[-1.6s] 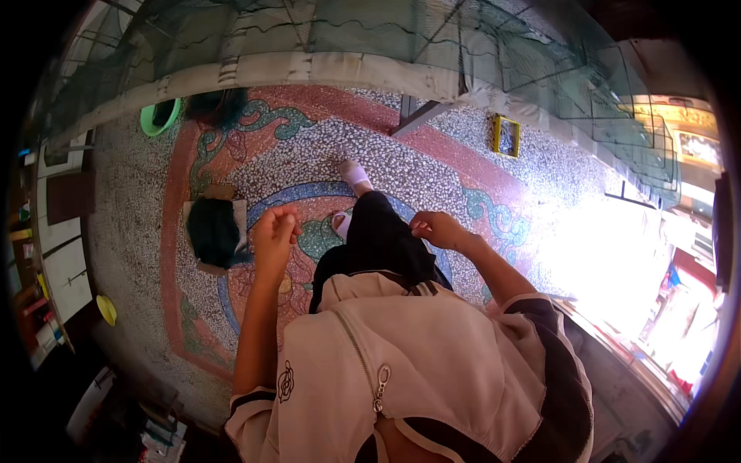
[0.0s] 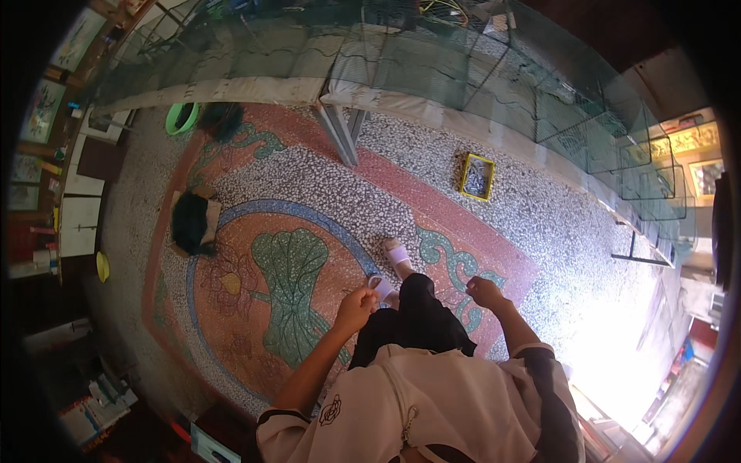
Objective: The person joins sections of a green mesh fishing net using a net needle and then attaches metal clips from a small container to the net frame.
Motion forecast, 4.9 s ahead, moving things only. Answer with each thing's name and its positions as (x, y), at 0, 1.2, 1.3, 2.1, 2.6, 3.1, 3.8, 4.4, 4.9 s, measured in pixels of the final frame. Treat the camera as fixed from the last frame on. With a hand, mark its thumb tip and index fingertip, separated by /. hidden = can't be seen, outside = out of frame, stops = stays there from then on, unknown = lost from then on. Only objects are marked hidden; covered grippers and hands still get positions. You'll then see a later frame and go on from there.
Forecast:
left hand: (373, 296)/(377, 296) (486, 222)/(482, 221) (484, 221)/(481, 219) (470, 185)/(468, 182) (464, 183)/(468, 172) (463, 185)/(473, 165) (463, 185)/(470, 168) (463, 181)/(465, 176) (474, 166)/(473, 165)
right hand: (466, 291)/(469, 287) (502, 293)/(500, 294) (502, 291)/(500, 292) (495, 256)/(498, 253) (495, 264)/(500, 260) stops

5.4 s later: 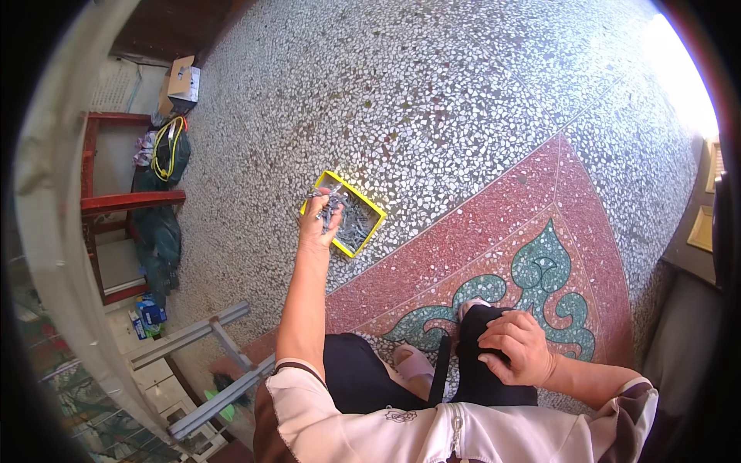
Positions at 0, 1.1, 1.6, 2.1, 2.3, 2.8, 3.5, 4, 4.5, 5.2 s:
handful of metal clips: (328, 212) hidden hidden hidden outside outside outside outside (188, 448) (185, 438)
right hand: (483, 357)/(485, 343) (435, 446)/(446, 422) unknown

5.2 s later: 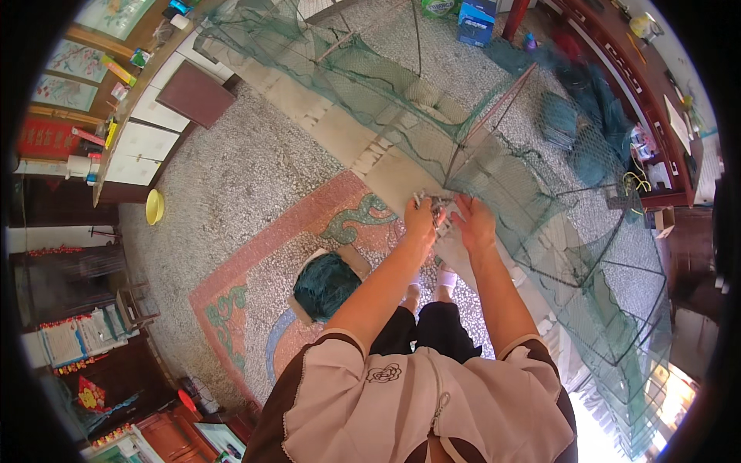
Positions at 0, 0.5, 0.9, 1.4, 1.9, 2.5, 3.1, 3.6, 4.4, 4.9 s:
net needle with dark green twine: hidden hidden hidden (654, 337) (654, 337) (642, 349) (667, 411) (628, 366) (604, 328) (595, 340)
small metal clip: hidden hidden hidden (461, 251) (530, 291) (575, 328) (587, 342) (584, 355) (561, 363) (550, 361)
left hand: (428, 200)/(428, 194) (352, 122)/(336, 111) (369, 186)/(372, 180) (458, 246)/(460, 244) (538, 289)/(542, 280) (588, 316)/(591, 316) (596, 354)/(598, 347) (589, 350)/(588, 348) (573, 345)/(569, 350) (557, 344)/(556, 346)
right hand: (473, 200)/(466, 193) (480, 201)/(474, 195) (463, 212)/(461, 207) (468, 257)/(463, 252) (629, 370)/(646, 358) (641, 348)/(645, 343) unknown

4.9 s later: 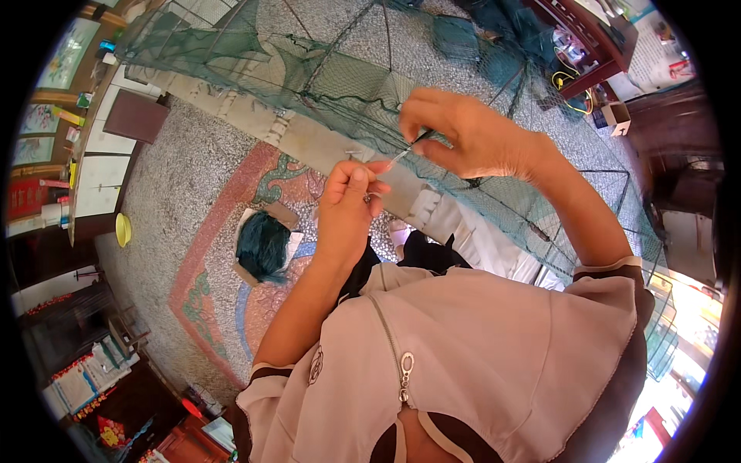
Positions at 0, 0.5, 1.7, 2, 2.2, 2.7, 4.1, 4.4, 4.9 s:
net needle with dark green twine: (415, 144) (359, 207) (540, 2) (434, 122) (429, 121) (424, 120) hidden (407, 114) (409, 122)
small metal clip: (369, 194) hidden (362, 170) (359, 175) (362, 182) (361, 185) hidden (337, 172) (353, 185)
left hand: (361, 167)/(370, 174) (390, 183)/(388, 171) (349, 143)/(358, 149) (348, 143)/(355, 150) (354, 147)/(361, 154) (355, 154)/(360, 161) (336, 122)/(348, 133) (328, 135)/(339, 144) (346, 148)/(355, 158)
right hand: (429, 150)/(418, 136) (376, 192)/(368, 184) (538, 9)/(529, 5) (444, 122)/(438, 115) (435, 123)/(428, 118) (410, 138)/(405, 130) unknown

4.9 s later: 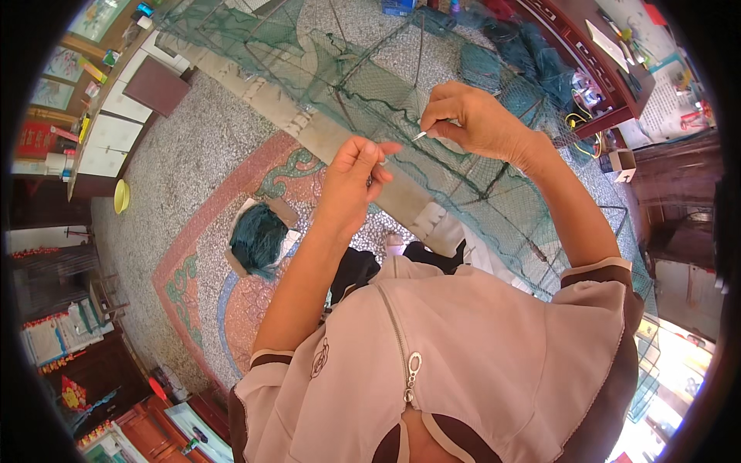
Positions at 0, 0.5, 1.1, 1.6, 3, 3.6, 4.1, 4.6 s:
net needle with dark green twine: (433, 130) (405, 147) (565, 54) (677, 118) (424, 167) (438, 133) (454, 88) (473, 122)
small metal clip: (370, 179) (365, 181) hidden hidden hidden (428, 108) (401, 128) (408, 102)
left hand: (370, 143)/(377, 154) (357, 150)/(364, 159) (422, 154)/(421, 146) (412, 115)/(409, 123) (437, 120)/(435, 126) (439, 93)/(440, 103) (407, 148)/(419, 154) (407, 117)/(426, 116)
right hand: (436, 130)/(432, 127) (402, 160)/(395, 145) outside unknown

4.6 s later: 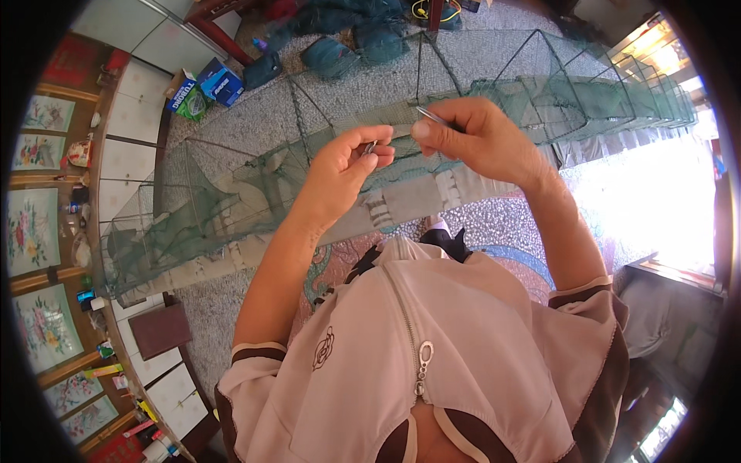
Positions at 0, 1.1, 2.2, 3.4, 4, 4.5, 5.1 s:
net needle with dark green twine: (434, 117) (429, 90) (436, 100) hidden hidden hidden (286, 106)
small metal clip: (369, 148) (386, 159) (404, 163) stops
left hand: (382, 158)/(390, 142) (393, 160)/(388, 153) (398, 164)/(397, 159) (399, 165)/(397, 160) (400, 166)/(399, 162) (400, 167)/(397, 159) (408, 165)/(403, 160)
right hand: (417, 130)/(434, 156) (407, 102)/(433, 105) (413, 112)/(421, 108) unknown

